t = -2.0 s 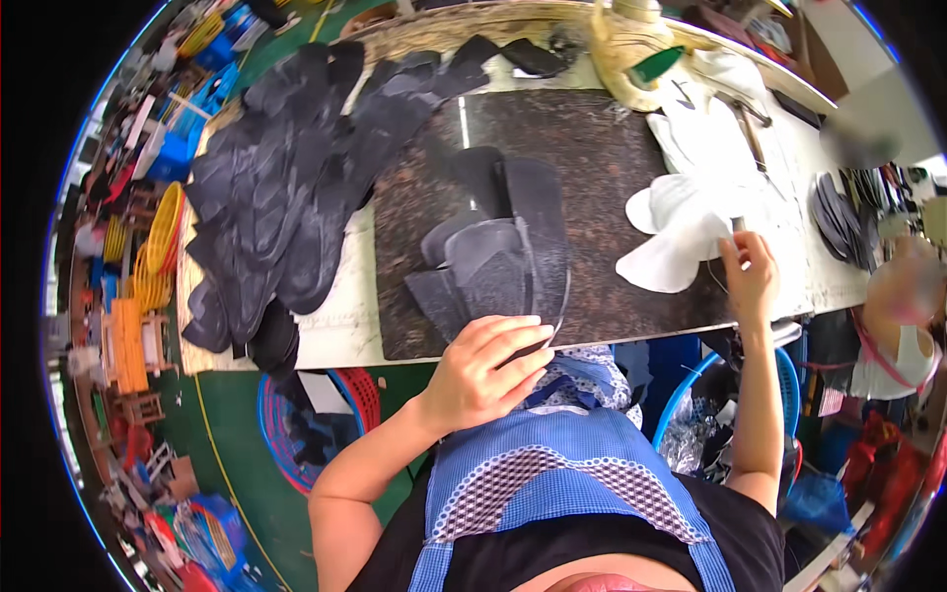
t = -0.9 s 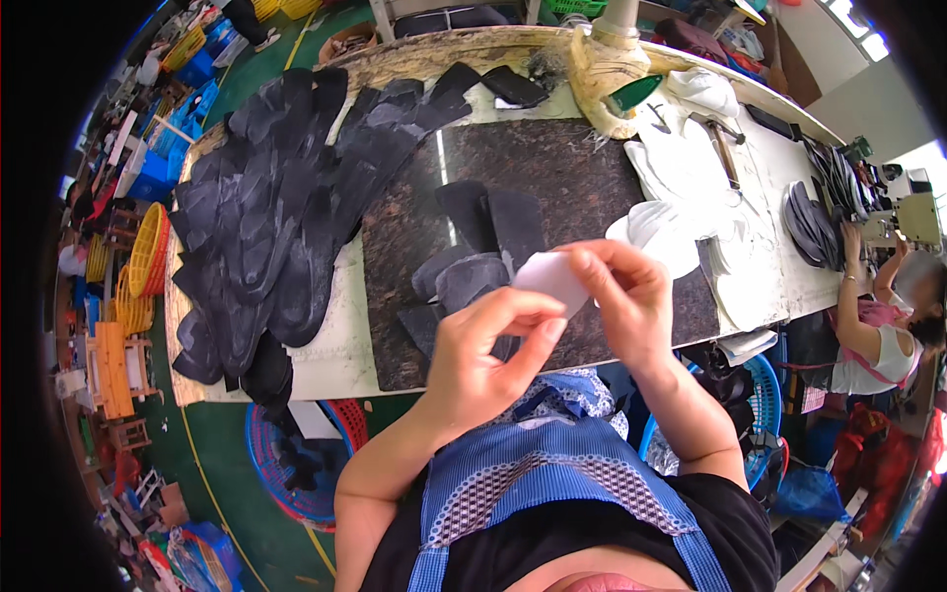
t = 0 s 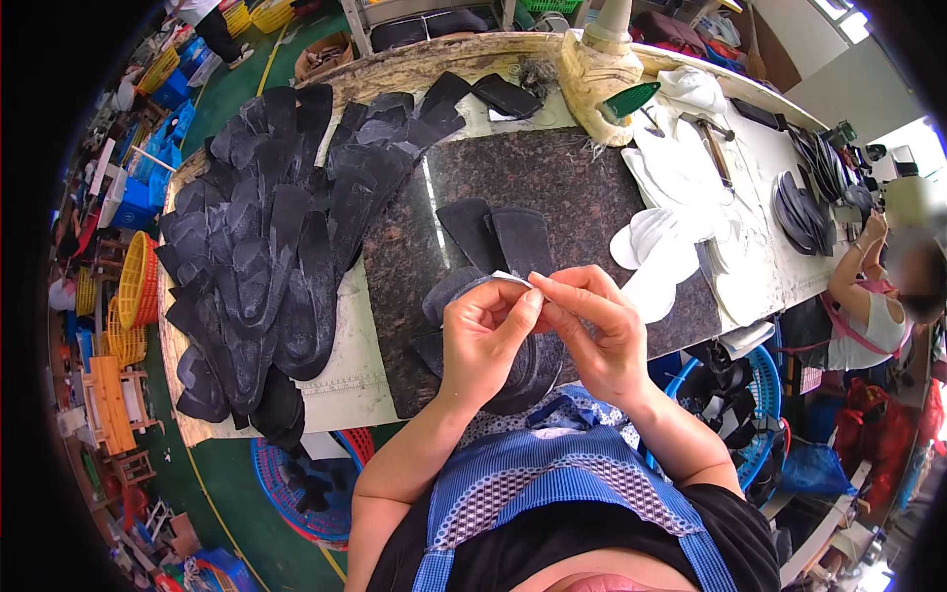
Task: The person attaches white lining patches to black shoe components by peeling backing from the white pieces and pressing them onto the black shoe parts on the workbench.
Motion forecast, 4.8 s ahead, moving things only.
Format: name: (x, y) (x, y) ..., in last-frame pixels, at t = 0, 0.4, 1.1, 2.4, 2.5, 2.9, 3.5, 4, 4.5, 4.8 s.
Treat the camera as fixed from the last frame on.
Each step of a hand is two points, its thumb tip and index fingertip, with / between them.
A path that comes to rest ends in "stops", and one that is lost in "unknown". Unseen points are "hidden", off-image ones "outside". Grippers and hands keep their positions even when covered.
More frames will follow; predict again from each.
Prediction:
small rounded white patch: (512, 280) (535, 303) (505, 373) (495, 331) stops
white crescent lining patch: (658, 278) (658, 278) (658, 278) (640, 284) (638, 283) (625, 275) (600, 272) (557, 268) (532, 299) (527, 304)
left hand: (535, 296)/(544, 298) (559, 332)/(556, 328) (507, 355)/(488, 352) (544, 395)/(555, 351) (553, 396)/(568, 362) (628, 382)/(622, 339) (539, 338)/(534, 330) (576, 323)/(578, 308) (563, 346)/(556, 342) (573, 349)/(555, 350)
right hand: (551, 313)/(537, 281) (566, 316)/(558, 306) (557, 395)/(554, 396) (654, 302)/(672, 283) (661, 292)/(672, 285) (667, 286)/(653, 300) (605, 320)/(629, 272) (621, 264)/(621, 266) (574, 342)/(573, 328) (579, 343)/(572, 337)

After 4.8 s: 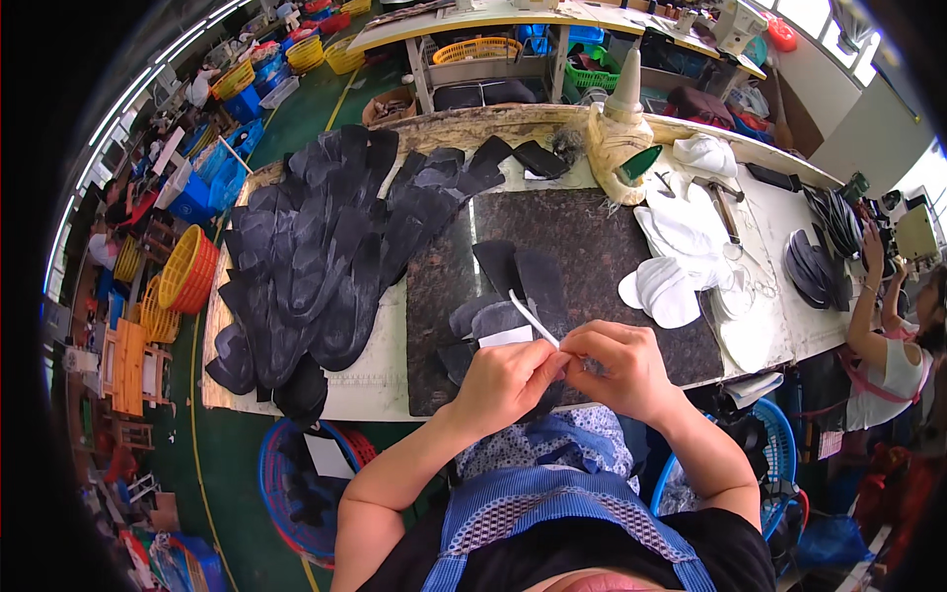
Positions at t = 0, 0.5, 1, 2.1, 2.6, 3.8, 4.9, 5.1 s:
white crescent lining patch: (537, 323) (558, 321) (544, 321) (560, 325) (563, 342) (447, 394) (532, 390) (541, 371)
left hand: (571, 360)/(556, 363) (572, 365)/(557, 369) (563, 368)/(557, 371) (579, 371)/(573, 368) (557, 378)/(557, 385) (456, 387)/(474, 384) (501, 453)/(525, 400) (521, 441)/(535, 402)
right hand: (578, 359)/(572, 352) (582, 367)/(579, 360) (572, 365)/(567, 353) (589, 370)/(592, 363) (593, 379)/(583, 371) (666, 444)/(669, 428) (568, 361)/(587, 351) (550, 403)/(550, 391)

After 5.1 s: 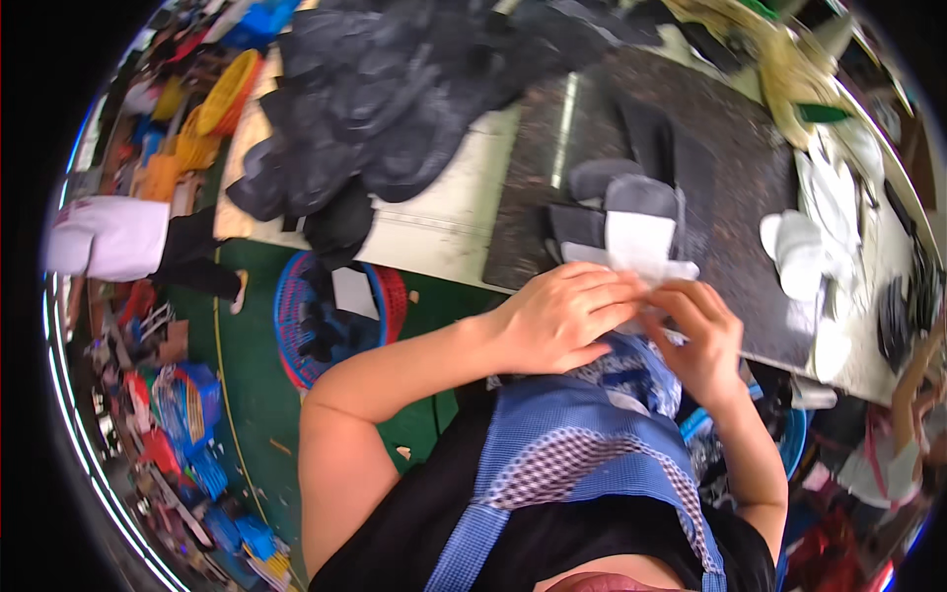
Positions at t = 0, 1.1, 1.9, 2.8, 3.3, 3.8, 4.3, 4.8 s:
small rounded white patch: hidden hidden (694, 275) (689, 267) (694, 304) (618, 356) (638, 257) (621, 243)
left hand: (599, 349)/(635, 309) (632, 344)/(655, 314) (672, 337)/(670, 306) (698, 296)/(694, 307) (676, 351)/(672, 341) (625, 346)/(610, 327) (650, 227)/(638, 215) (576, 336)/(646, 266)
right hand: (652, 318)/(658, 304) (786, 288)/(791, 291) (724, 281)/(706, 260) (702, 314)/(704, 282) (709, 297)/(693, 297) (706, 381)/(711, 370) (649, 286)/(646, 309) (650, 318)/(674, 330)

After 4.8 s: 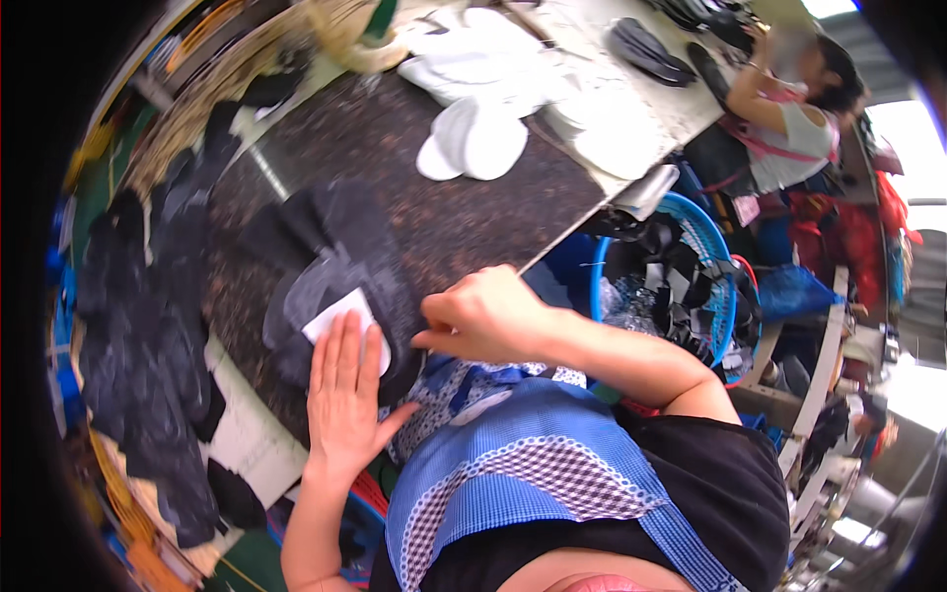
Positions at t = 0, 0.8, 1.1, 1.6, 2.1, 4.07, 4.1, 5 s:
white crescent lining patch: hidden (669, 77) (422, 244) (420, 295) (324, 326) (378, 365) (378, 365) hidden
black shoe upper: hidden hidden hidden hidden hidden (141, 378) (138, 365) (305, 336)
left hand: (409, 406)/(375, 325) (397, 365)/(382, 324) (436, 267)/(445, 280) (427, 304)/(424, 335) (312, 357)/(320, 342) (148, 397)/(140, 398) (143, 409)/(133, 410) (436, 417)/(422, 393)
right hand: (431, 341)/(460, 324) (691, 102)/(688, 99) (465, 249)/(451, 251) (438, 305)/(427, 297) (546, 208)/(548, 187) (483, 284)/(479, 279) (483, 284)/(479, 276) (515, 114)/(514, 111)

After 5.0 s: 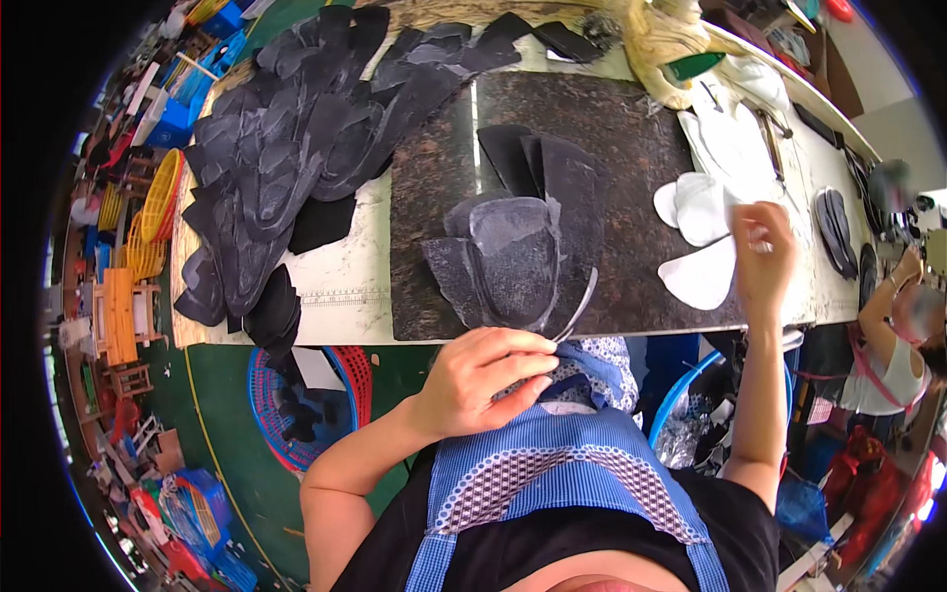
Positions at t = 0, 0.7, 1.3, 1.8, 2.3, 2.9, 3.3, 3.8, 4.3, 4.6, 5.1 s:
small rounded white patch: hidden (548, 284) (561, 265) (534, 248) (539, 257) (540, 383) (470, 386) (525, 277) (524, 275) (515, 264) (515, 264)
left hand: (541, 387)/(553, 361) (577, 343)/(573, 323) (579, 292)/(582, 296) (561, 278)/(559, 277) (570, 293)/(561, 291) (563, 403)/(566, 387) (483, 354)/(461, 351) (521, 247)/(523, 230) (500, 371)/(547, 302) (526, 367)/(550, 286) (584, 413)/(601, 393)
right hand: (741, 216)/(742, 213) (581, 312)/(568, 289) (590, 297)/(582, 275) (583, 286)/(570, 256) (591, 284)/(582, 272) (581, 376)/(577, 372) (631, 370)/(636, 360) (537, 285)/(534, 317) (567, 358)/(593, 373) (701, 305)/(708, 290) (715, 329)/(718, 323)

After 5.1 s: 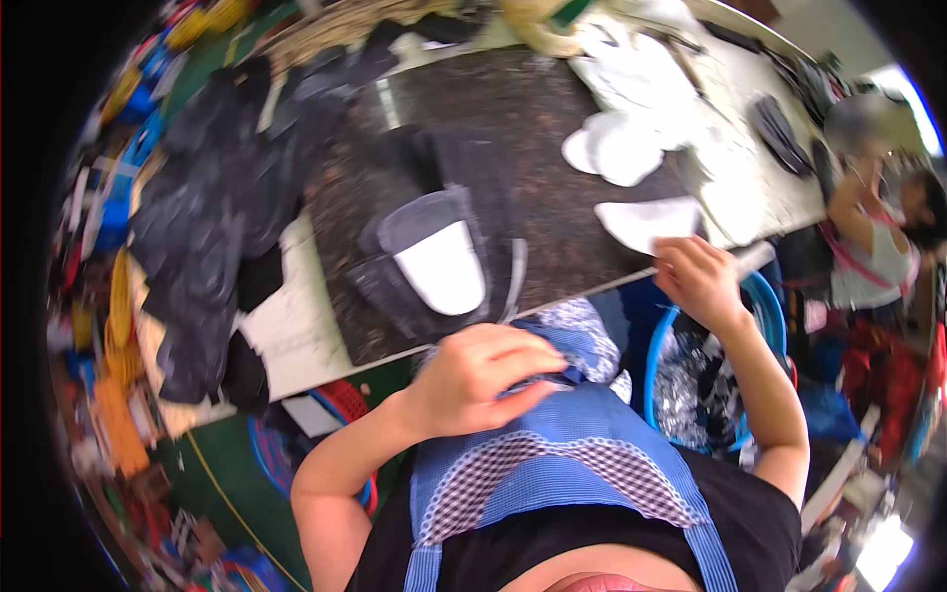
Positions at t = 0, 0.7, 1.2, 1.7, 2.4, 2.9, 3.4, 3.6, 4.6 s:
stack of black shoe uppers: (407, 160) (407, 160) (407, 160) (407, 160) (407, 160) (407, 160) (407, 160) (407, 160) (431, 219)
white crescent lining patch: (648, 222) (434, 267) (459, 268) (432, 268) (477, 310) (347, 379) (435, 304) (439, 306) (419, 318)
black shoe upper: (436, 229) (436, 229) (436, 229) (436, 229) (436, 229) (436, 229) (436, 229) (436, 229) (416, 210)
small rounded white patch: (442, 269) (442, 269) (442, 269) (442, 269) (442, 269) (442, 269) (442, 269) (442, 269) (432, 247)
left hand: (548, 391)/(559, 367) (522, 294)/(504, 290) (512, 312)/(498, 311) (520, 298)/(501, 289) (478, 322)/(480, 327) (366, 343)/(396, 343) (413, 326)/(419, 319) (420, 320)/(424, 321) (428, 336)/(439, 326)
right hand: (668, 267)/(668, 260) (531, 270)/(520, 261) (540, 263)/(547, 270) (522, 289)/(521, 281) (516, 263)/(505, 263) (614, 362)/(608, 332) (491, 294)/(496, 284) (483, 299)/(488, 287) (475, 258)/(479, 241)

